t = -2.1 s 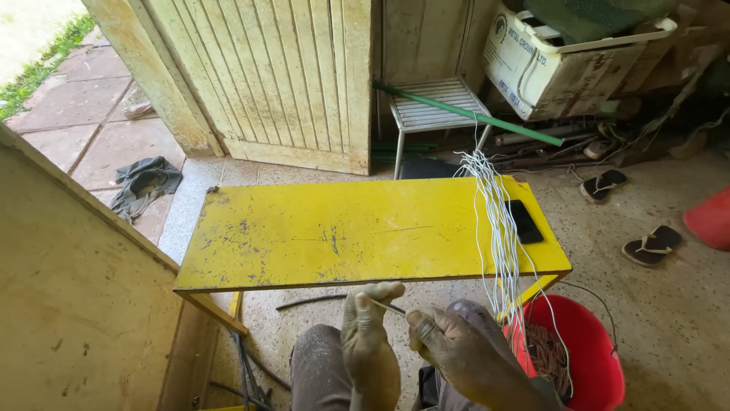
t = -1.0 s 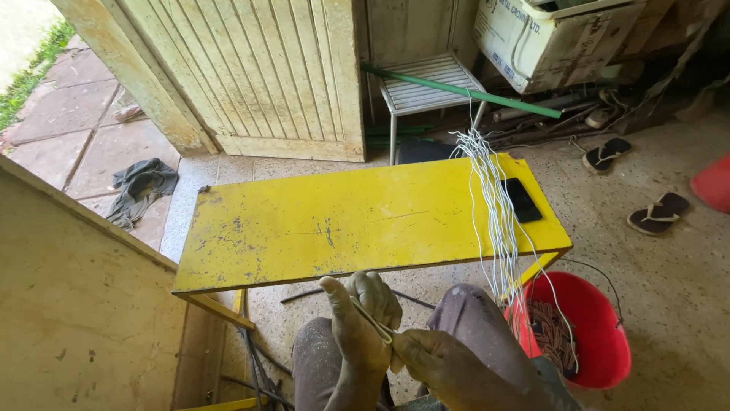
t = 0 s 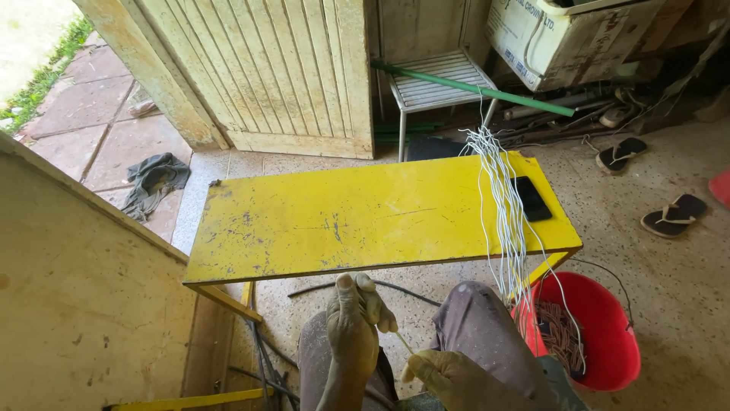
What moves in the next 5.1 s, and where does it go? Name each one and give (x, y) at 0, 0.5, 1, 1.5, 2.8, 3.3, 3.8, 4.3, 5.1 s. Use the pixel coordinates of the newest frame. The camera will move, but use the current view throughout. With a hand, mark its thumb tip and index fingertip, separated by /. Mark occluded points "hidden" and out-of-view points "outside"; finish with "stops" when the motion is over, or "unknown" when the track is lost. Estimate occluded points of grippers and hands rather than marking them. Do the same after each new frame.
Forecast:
white wire: (400, 340) (369, 330) (398, 364) (401, 369) (408, 326) (377, 280) (323, 298) (381, 319) (319, 288)
left hand: (344, 283)/(374, 290) (317, 278)/(335, 298) (384, 315)/(392, 320) (393, 343)/(393, 383) (408, 341)/(405, 351) (319, 297)/(339, 290) (279, 270)/(306, 267) (374, 342)/(377, 301) (281, 259)/(310, 249)
right hand: (413, 360)/(405, 385) (382, 351)/(389, 356) (420, 373)/(444, 373) (408, 361)/(419, 352) (413, 325)/(419, 317) (436, 281)/(440, 269) (366, 340)/(386, 354) (405, 336)/(414, 336) (376, 334)/(391, 369)

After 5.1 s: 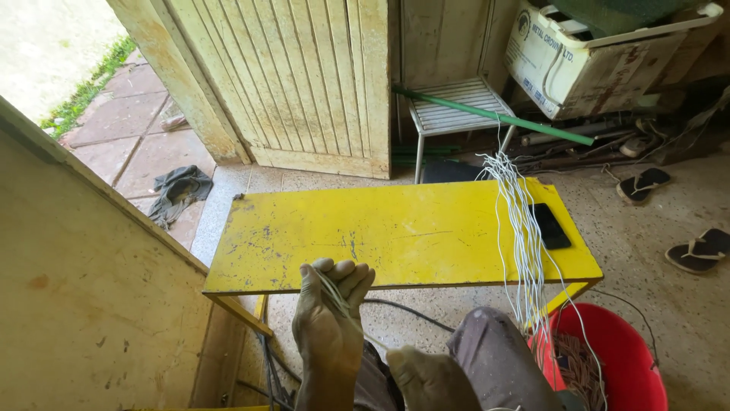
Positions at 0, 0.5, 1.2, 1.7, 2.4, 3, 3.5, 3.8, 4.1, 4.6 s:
white wire: (339, 303) (332, 309) (370, 295) (353, 308) (382, 305) (368, 313) (393, 340) (385, 322) (391, 313) (390, 328)
left hand: (305, 272)/(332, 264) (303, 291)/(313, 271) (333, 302)/(355, 299) (317, 280)/(337, 272) (365, 321)/(365, 316) (334, 284)/(355, 279) (394, 357)/(389, 340) (385, 338)/(381, 334) (378, 308)/(398, 310) (383, 317)/(369, 280)
right hand: (393, 352)/(406, 389) (398, 342)/(432, 366) (429, 307)/(449, 319) (384, 342)/(399, 372) (448, 294)/(466, 312) (404, 354)/(421, 384) (417, 344)/(446, 360) (445, 312)/(471, 333) (432, 338)/(438, 380) (420, 344)/(438, 384)

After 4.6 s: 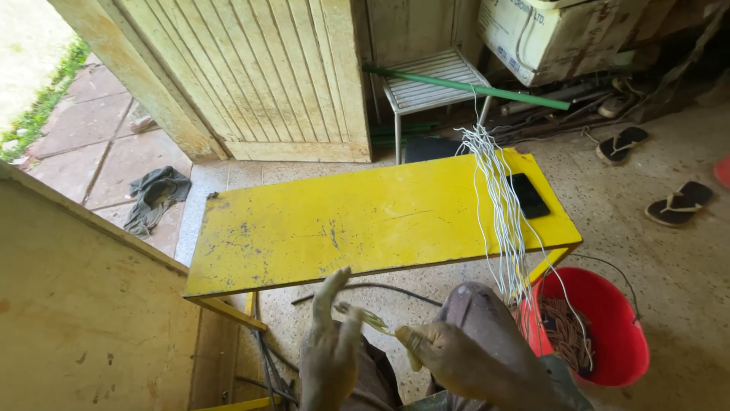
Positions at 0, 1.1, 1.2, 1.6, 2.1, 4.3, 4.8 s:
white wire: (367, 319) (374, 353) (372, 346) (372, 341) (415, 323) hidden hidden
white wire: hidden hidden hidden hidden hidden (553, 195) (648, 230)
left hand: (358, 309)/(343, 272) (345, 306)/(391, 316) (347, 303)/(393, 313) (321, 304)/(369, 322) (394, 298)/(429, 298) unknown
right hand: (399, 330)/(420, 368) (403, 319)/(421, 361) (403, 321)/(418, 360) outside/(378, 360) (421, 342)/(425, 357) (559, 211)/(555, 218) (726, 295)/(703, 273)

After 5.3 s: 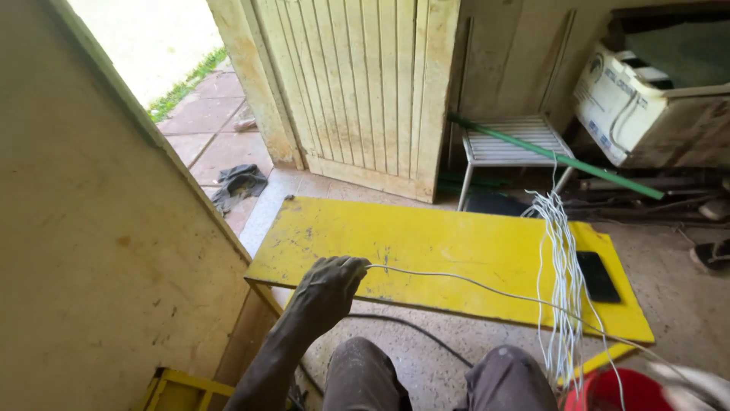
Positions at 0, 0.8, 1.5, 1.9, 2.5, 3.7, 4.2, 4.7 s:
white wire: (502, 292) (450, 309) (470, 336) (467, 359) (483, 334) (459, 354) (415, 301) (411, 310)
left hand: (365, 273)/(369, 265) (404, 297)/(411, 288) (450, 334)/(457, 308) (447, 363)/(437, 351) (430, 314)/(453, 339) (448, 362)/(431, 374) (381, 285)/(407, 286) (382, 293)/(393, 277)
right hand: (677, 363)/(657, 347) (500, 338)/(488, 316) unknown

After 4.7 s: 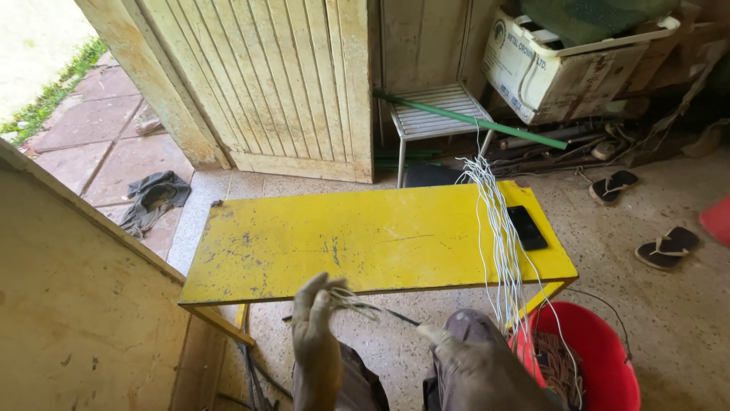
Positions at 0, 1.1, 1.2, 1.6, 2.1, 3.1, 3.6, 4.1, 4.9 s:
white wire: (359, 305) (361, 305) (391, 313) (381, 325) (395, 306) (394, 344) (374, 289) (359, 317) (362, 313)
left hand: (326, 294)/(335, 274) (325, 274)/(347, 272) (320, 276)/(338, 278) (385, 339)/(386, 297) (368, 324)/(364, 339) (400, 371)/(402, 329) (347, 302)/(359, 309) (329, 292)/(348, 280) (359, 316)/(371, 323)

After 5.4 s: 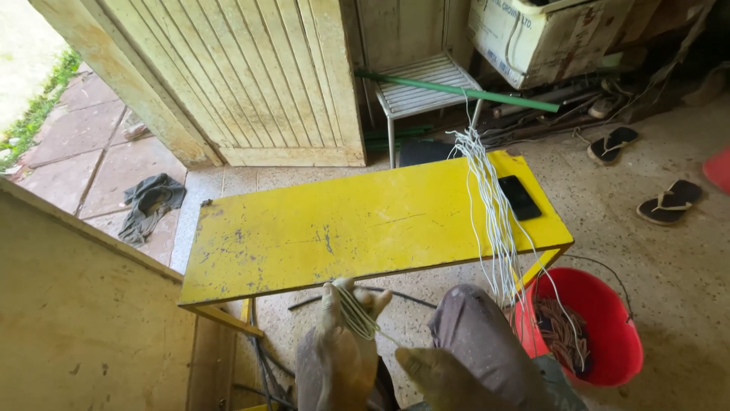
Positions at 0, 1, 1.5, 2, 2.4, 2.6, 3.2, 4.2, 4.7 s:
white wire: (358, 314) (389, 323) (397, 347) (403, 318) (401, 319) (419, 321) (483, 343) hidden hidden
white wire: (535, 251) (535, 251) (535, 251) (535, 251) (535, 251) (535, 251) (535, 251) (546, 248) (560, 236)
left hand: (327, 294)/(351, 280) (362, 291)/(385, 287) (406, 363)/(405, 324) (396, 327)/(396, 310) (382, 320)/(387, 292) (408, 317)/(406, 290) (489, 338)/(457, 288) unknown
right hand: (399, 354)/(424, 381) (402, 345)/(408, 372) (412, 356)/(437, 369) (417, 317)/(431, 319) (422, 310)/(422, 352) (430, 292)/(395, 315) (493, 309)/(489, 338) (540, 253)/(538, 255) (561, 240)/(569, 259)

